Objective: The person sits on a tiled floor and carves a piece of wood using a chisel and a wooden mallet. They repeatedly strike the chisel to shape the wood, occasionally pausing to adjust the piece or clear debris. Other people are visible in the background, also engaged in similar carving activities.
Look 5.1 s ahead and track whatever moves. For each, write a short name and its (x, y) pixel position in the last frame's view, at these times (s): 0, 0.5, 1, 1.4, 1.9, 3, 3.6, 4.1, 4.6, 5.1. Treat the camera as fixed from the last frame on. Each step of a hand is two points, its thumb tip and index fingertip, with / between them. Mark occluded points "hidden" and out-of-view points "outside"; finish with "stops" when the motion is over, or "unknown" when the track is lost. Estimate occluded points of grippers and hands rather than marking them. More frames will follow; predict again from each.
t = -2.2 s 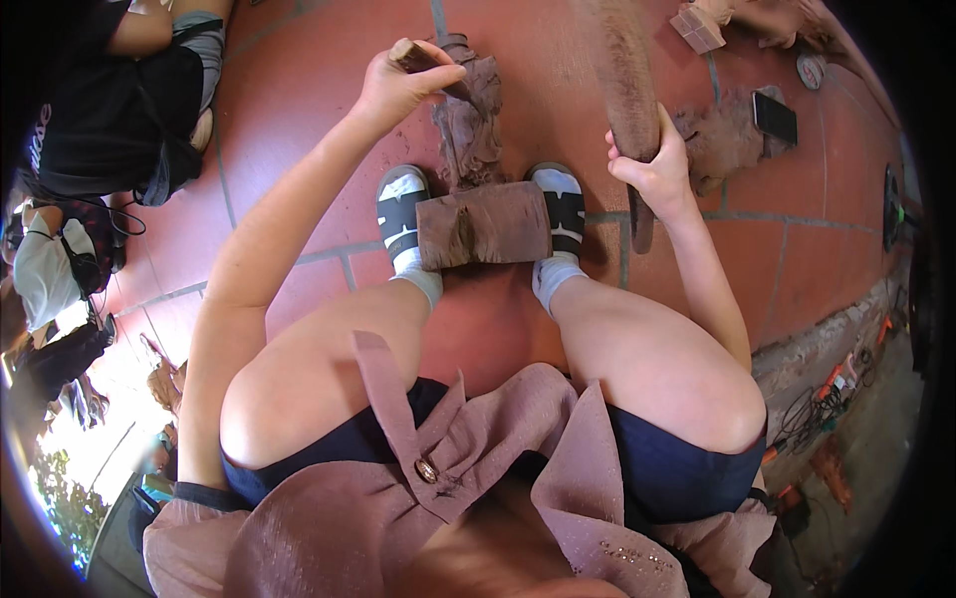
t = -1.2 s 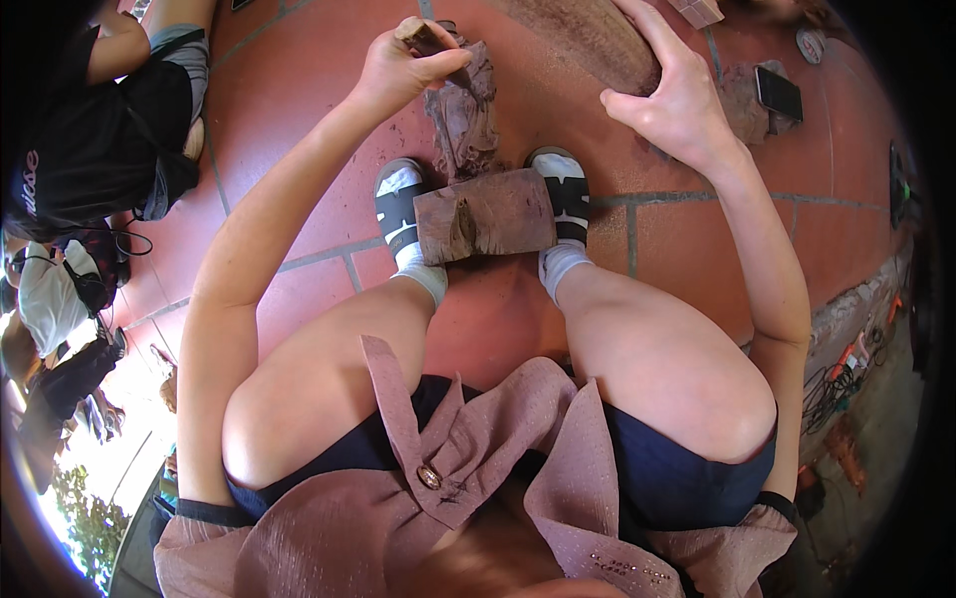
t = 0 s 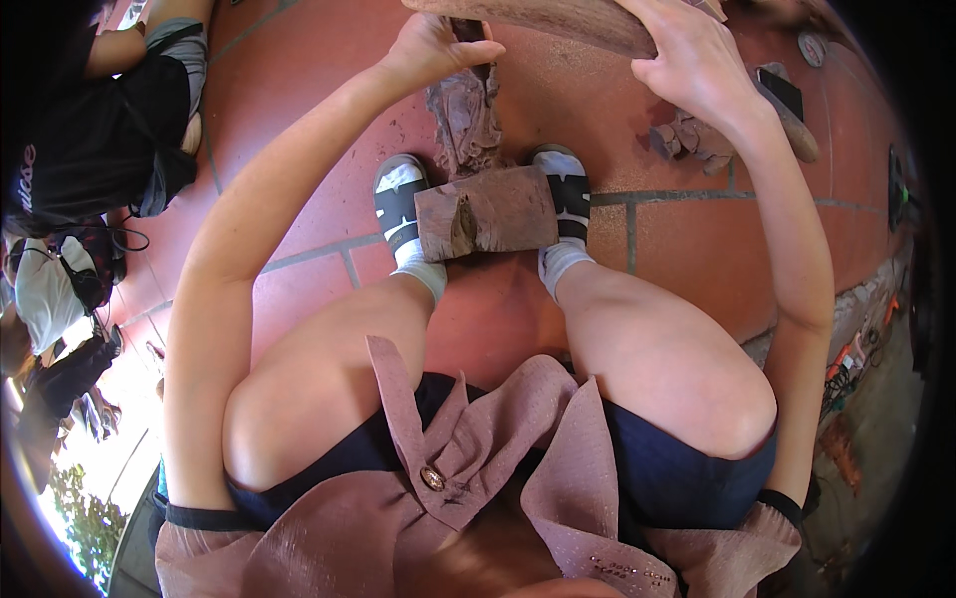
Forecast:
dark-handled carving chisel: (474, 42) (447, 45) (483, 45) (477, 44) (459, 45) (486, 33) (520, 35) (557, 65) (561, 71) (550, 52)
long wooden club mallet: (612, 30) (640, 50) (667, 37) (649, 39) (652, 27) (657, 25) (656, 134) (695, 139) (683, 148) (664, 151)
left hand: (499, 47)/(489, 42) (475, 42)/(461, 35) (504, 55)/(491, 45) (501, 52)/(487, 45) (484, 52)/(470, 43) (503, 50)/(489, 44) (523, 49)/(528, 8) (557, 77)/(589, 52) (553, 80)/(584, 61) (546, 68)/(553, 42)
right hand: (653, 59)/outside (643, 82)/outside (643, 51)/outside (660, 67)/outside (658, 50)/outside (669, 55)/outside (634, 185)/(658, 120) (653, 170)/(689, 119) (652, 175)/(692, 123) (638, 185)/(673, 131)

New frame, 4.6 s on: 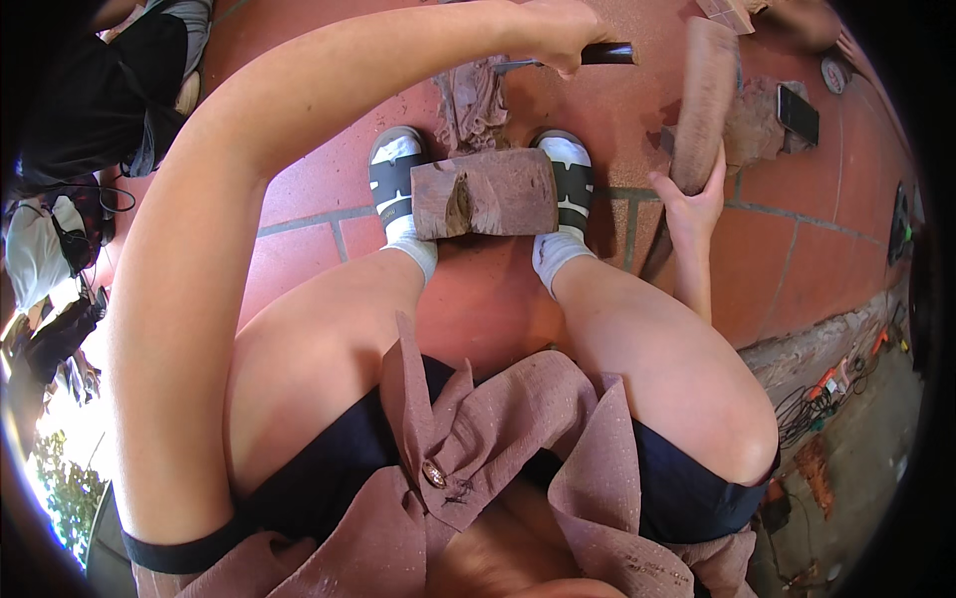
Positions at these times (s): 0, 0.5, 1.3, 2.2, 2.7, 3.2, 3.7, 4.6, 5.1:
dark-handled carving chisel: (577, 57) (567, 35) (560, 54) (572, 52) outside (556, 38) (563, 53) stops
long wooden club mallet: (695, 149) (675, 150) (680, 151) (681, 143) (679, 149) (668, 148) (683, 152) (705, 154) (696, 151)
left hand: (567, 64)/(602, 49) (562, 51)/(571, 26) (557, 68)/(588, 45) (553, 64)/(589, 40) outside (564, 46)/(595, 20) (575, 62)/(609, 36) (576, 53)/(612, 42) (574, 63)/(610, 45)
right hand: (660, 173)/(707, 126) (645, 181)/(686, 131) (648, 183)/(701, 133) (652, 181)/(697, 121) (646, 189)/(687, 136) (639, 193)/(679, 137) (645, 190)/(674, 153) (657, 173)/(677, 156) (652, 175)/(695, 141)

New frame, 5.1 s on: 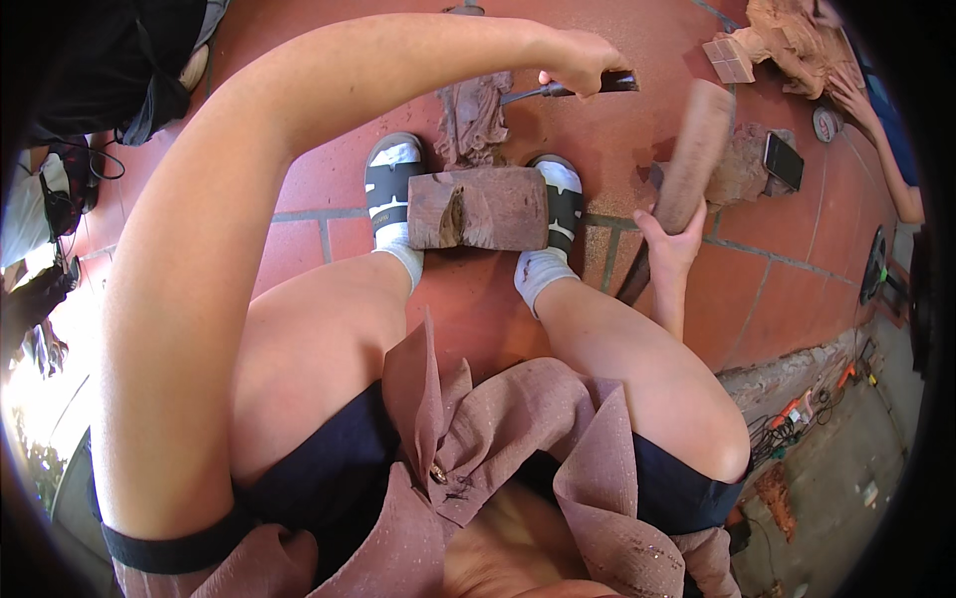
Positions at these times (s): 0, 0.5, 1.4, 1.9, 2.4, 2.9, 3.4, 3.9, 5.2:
dark-handled carving chisel: (572, 87) (566, 81) (567, 81) (568, 86) (546, 31) (468, 36) (485, 38) (454, 38) (460, 54)
long wooden club mallet: (683, 190) (655, 182) (706, 190) (661, 185) (666, 196) (666, 150) (688, 54) (630, 70) (652, 60)
left hand: (581, 95)/(617, 82) (577, 79)/(611, 68) (576, 86)/(607, 73) (580, 84)/(610, 77) (538, 46)/(556, 24) (475, 48)/(484, 35) (493, 56)/(498, 40) (468, 56)/(473, 32) (471, 74)/(475, 54)
right hand: (638, 208)/(683, 180) (629, 215)/(675, 174) (649, 210)/(690, 184) (638, 217)/(688, 168) (630, 231)/(675, 178) (649, 175)/(693, 98) (674, 55)/outside (647, 109)/outside (640, 73)/outside

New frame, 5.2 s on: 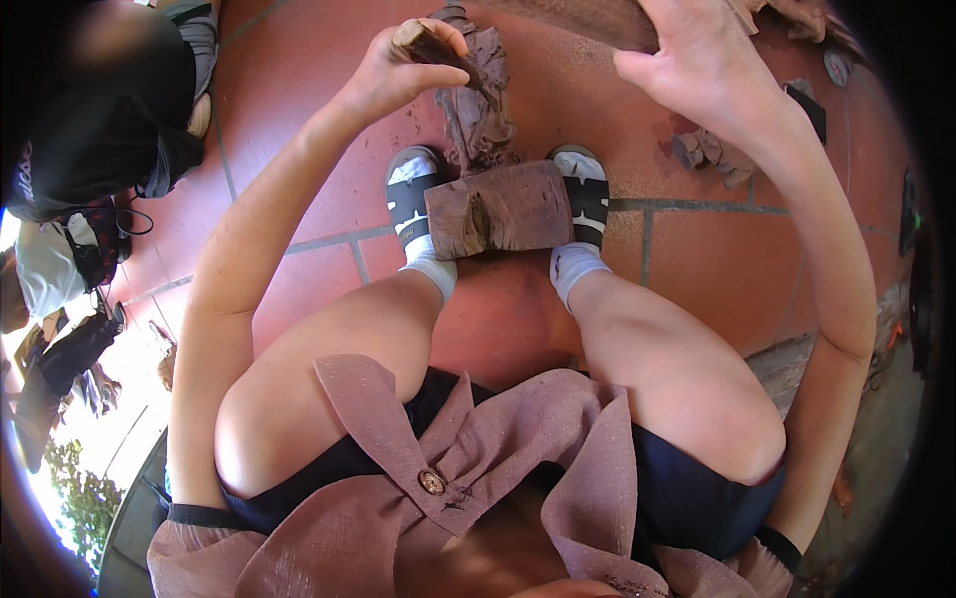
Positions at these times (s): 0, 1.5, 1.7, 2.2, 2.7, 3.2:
dark-handled carving chisel: (447, 61) (475, 40) (479, 38) (461, 37) (480, 32) (432, 50)
long wooden club mallet: (630, 27) (651, 15) (629, 18) (657, 36) (644, 22) (650, 48)
left hand: (462, 78)/(462, 58) (490, 63)/(493, 40) (490, 65)/(496, 44) (480, 61)/(476, 35) (494, 60)/(496, 36) (450, 66)/(443, 36)
right hand: (624, 44)/outside (636, 30)/outside (677, 49)/outside (668, 62)/outside (680, 60)/outside (658, 82)/outside

